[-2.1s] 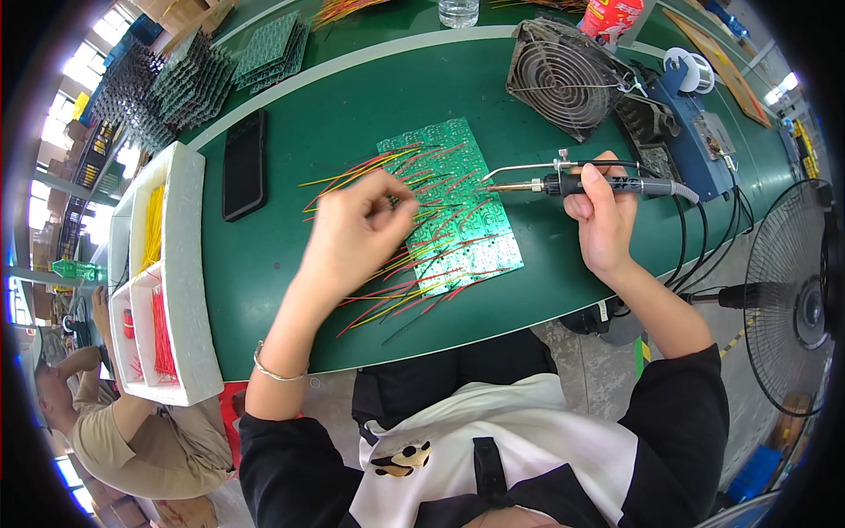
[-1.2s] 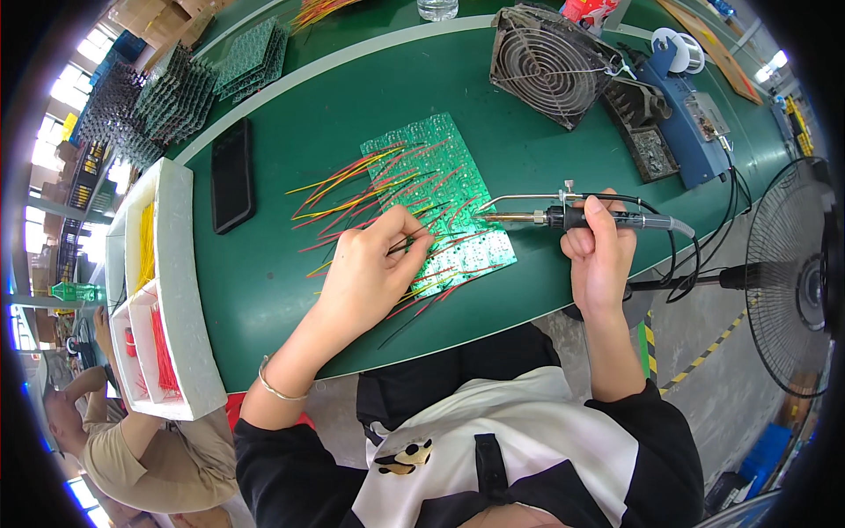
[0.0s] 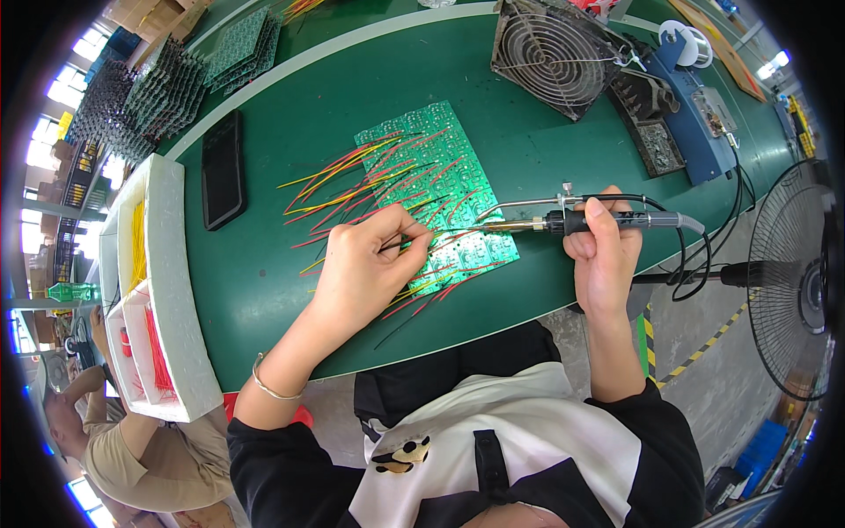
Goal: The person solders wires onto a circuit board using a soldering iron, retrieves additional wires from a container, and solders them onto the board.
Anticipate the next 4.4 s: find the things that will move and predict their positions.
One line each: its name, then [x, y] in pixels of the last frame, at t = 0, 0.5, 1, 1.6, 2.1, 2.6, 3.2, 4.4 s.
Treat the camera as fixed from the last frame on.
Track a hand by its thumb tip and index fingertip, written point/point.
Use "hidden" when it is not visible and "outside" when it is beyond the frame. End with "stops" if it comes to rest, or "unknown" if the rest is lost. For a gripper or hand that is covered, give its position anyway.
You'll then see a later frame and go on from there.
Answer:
soldering iron with solder feed tube: [582, 222] [582, 221] [582, 221] [580, 220] [580, 221] [581, 221] [586, 209] [699, 241]
thin black wire: [426, 234] [426, 234] [426, 233] [426, 234] [427, 234] [426, 234] [425, 233] [429, 279]

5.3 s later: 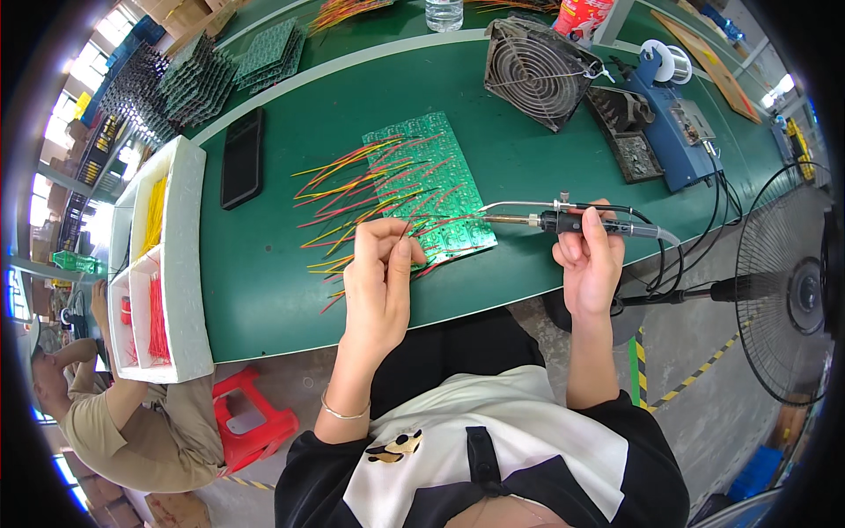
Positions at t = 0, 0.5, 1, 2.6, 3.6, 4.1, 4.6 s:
soldering iron with solder feed tube: [573, 223] [553, 226] [552, 227] [553, 226] [554, 227] [561, 225] [581, 217]
left hand: [407, 243]/[407, 235] [416, 245]/[416, 240] [400, 223]/[395, 211] [404, 235]/[403, 231] [405, 242]/[405, 236] [402, 238]/[398, 231] [409, 260]/[413, 252]
right hand: [591, 211]/[581, 219] [560, 219]/[559, 217] [559, 222]/[558, 220] [562, 216]/[561, 221] [560, 222]/[558, 225] [565, 222]/[563, 217] [604, 218]/[587, 209]

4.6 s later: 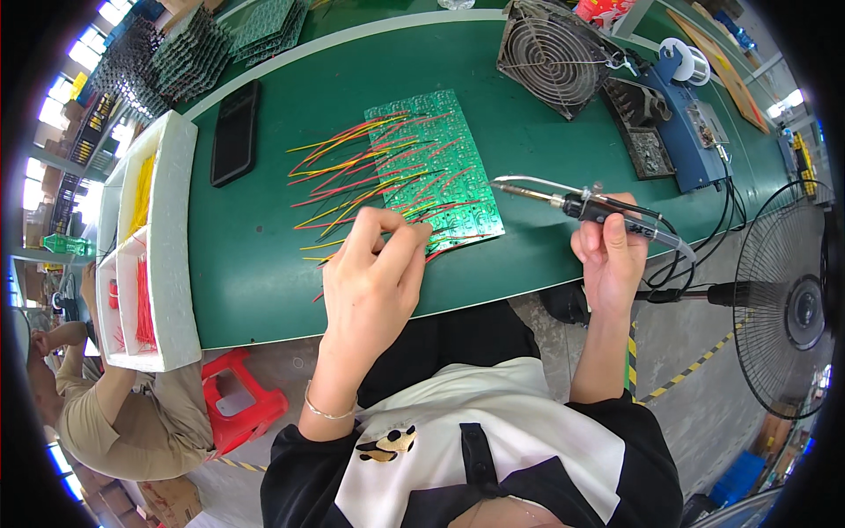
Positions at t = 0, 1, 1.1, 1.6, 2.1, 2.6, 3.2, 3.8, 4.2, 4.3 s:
soldering iron with solder feed tube: [594, 211] [576, 223] [576, 223] [575, 225] [574, 225] [575, 226] stops
left hand: [411, 246]/[416, 238] [418, 253]/[433, 241] [417, 254]/[433, 242] [424, 262]/[440, 244] [424, 261]/[441, 245] [426, 264]/[442, 244] [424, 262]/[441, 245] [425, 269]/[440, 245] [424, 270]/[441, 242] [421, 263]/[441, 244]
right hand: [618, 215]/[600, 203] [584, 213]/[586, 218] [583, 212]/[586, 217] [586, 212]/[589, 222] [588, 211]/[590, 223] [587, 213]/[591, 225] [589, 213]/[591, 225] stops

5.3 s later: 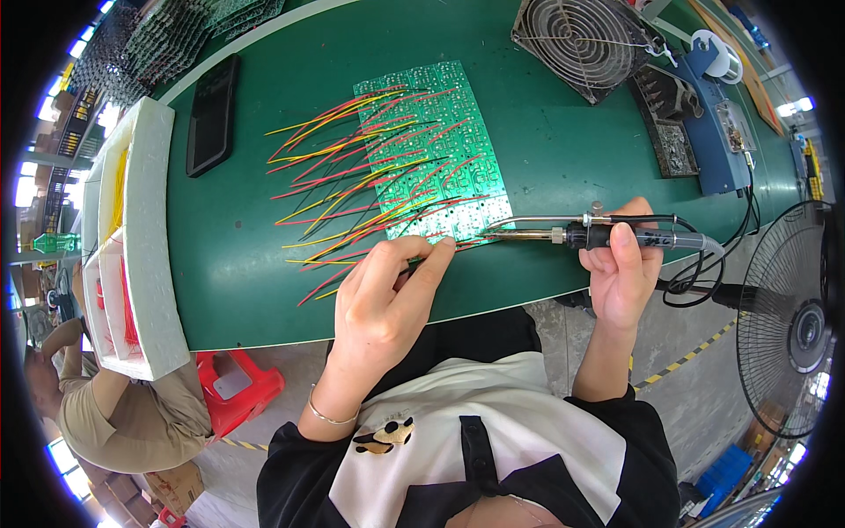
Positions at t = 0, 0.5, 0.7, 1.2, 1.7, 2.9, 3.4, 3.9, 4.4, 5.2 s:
soldering iron with solder feed tube: [601, 236] [598, 235] [597, 233] [598, 233] [598, 233] [597, 238] [598, 234] [606, 227] [609, 217] [631, 201]
left hand: [421, 266]/[442, 243] [419, 266]/[444, 243] [419, 266]/[444, 243] [419, 269]/[443, 246] [420, 268]/[445, 245] [419, 277]/[444, 253] [421, 272]/[445, 247] [420, 273]/[445, 248] [420, 262]/[443, 244] [256, 239]/[255, 223]
right hand: [622, 221]/[618, 237] [617, 220]/[617, 236] [614, 222]/[616, 234] [617, 218]/[619, 232] [616, 219]/[618, 233] [616, 223]/[617, 237] [617, 219]/[618, 233] [624, 214]/[625, 226] [627, 206]/[624, 217] [653, 192]/[639, 194]

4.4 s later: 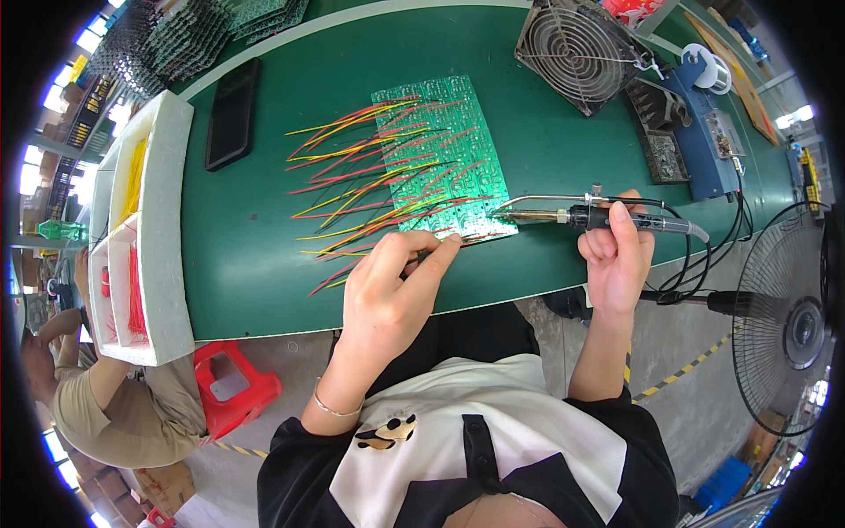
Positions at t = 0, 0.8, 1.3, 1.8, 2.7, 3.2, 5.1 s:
soldering iron with solder feed tube: [602, 218] [622, 202] [624, 115] [527, 60] [577, 78] [565, 81] hidden
green circuit board with attached wires: [442, 164] [442, 164] [417, 173] [441, 189] [439, 203] stops
left hand: [428, 258]/[451, 240] [277, 228]/[279, 211] [347, 198]/[348, 193] [395, 242]/[392, 237] [251, 115]/[257, 103] [97, 165]/[92, 160] [120, 125]/[124, 128]
right hand: [619, 207]/[616, 217] [642, 194]/[629, 195] [631, 103]/[618, 107] [521, 45]/[520, 56] [568, 68]/[562, 75] [557, 64]/[549, 72] unknown

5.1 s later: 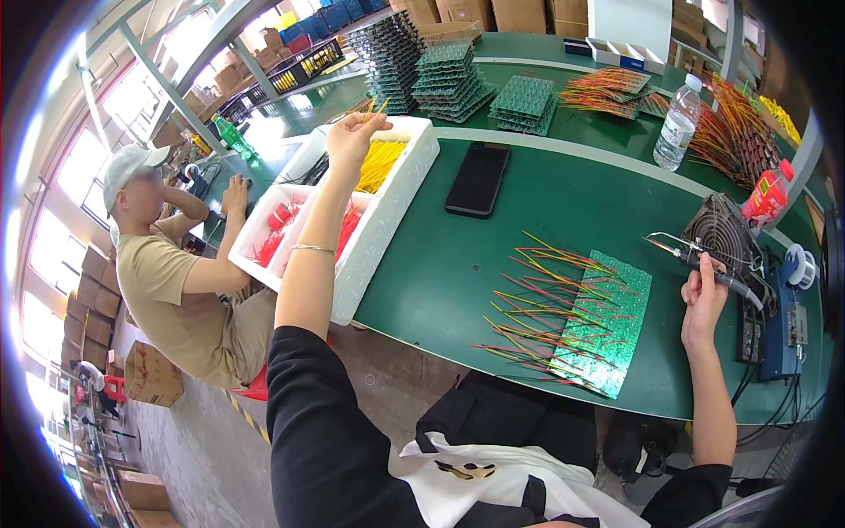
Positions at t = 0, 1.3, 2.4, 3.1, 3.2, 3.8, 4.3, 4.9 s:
soldering iron with solder feed tube: hidden [706, 276] [705, 292] [703, 295] [703, 302] [699, 307] stops
small bunch of yellow wires: [375, 112] [597, 234] [569, 221] [598, 253] [598, 259] [585, 259] stops
left hand: [383, 116]/[381, 120] [595, 250]/[595, 246] [555, 232]/[553, 227] [600, 263]/[601, 256] [600, 269]/[602, 264] [594, 268]/[596, 266] stops

